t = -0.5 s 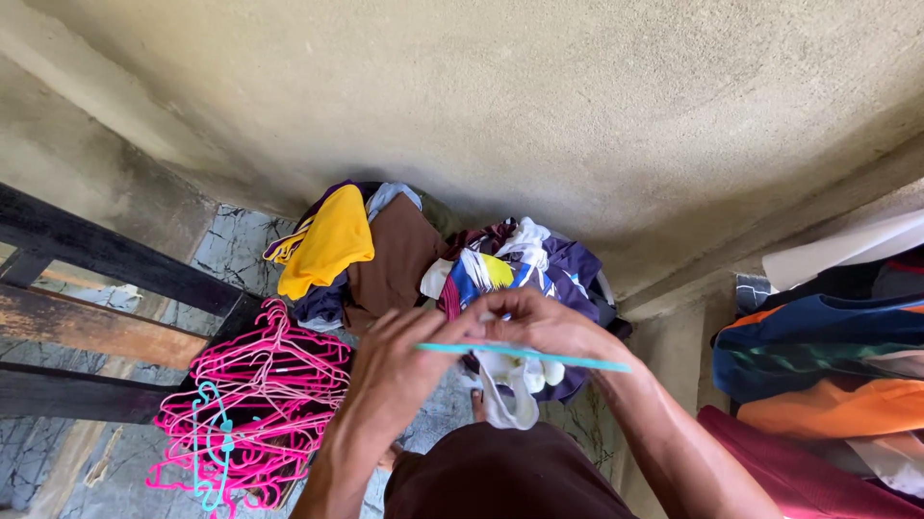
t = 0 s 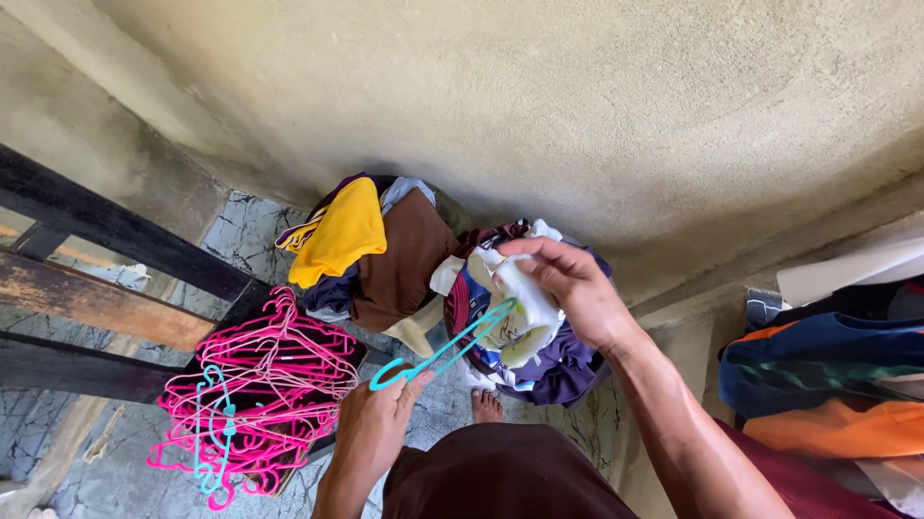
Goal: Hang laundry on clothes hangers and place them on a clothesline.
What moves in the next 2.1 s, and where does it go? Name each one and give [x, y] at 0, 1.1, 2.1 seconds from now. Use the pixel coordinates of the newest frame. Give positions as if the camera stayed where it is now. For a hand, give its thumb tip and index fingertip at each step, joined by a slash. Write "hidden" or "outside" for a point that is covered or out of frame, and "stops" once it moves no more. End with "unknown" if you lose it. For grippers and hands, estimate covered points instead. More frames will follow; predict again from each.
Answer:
turquoise plastic hanger: [445, 347] [459, 286] [473, 321]
small white garment: [528, 311] [511, 327] [489, 345]
left hand: [421, 378]/[408, 389] [468, 333]/[471, 326] [408, 341]/[380, 298]
right hand: [530, 261]/[507, 246] [525, 293]/[516, 285] [525, 320]/[520, 319]

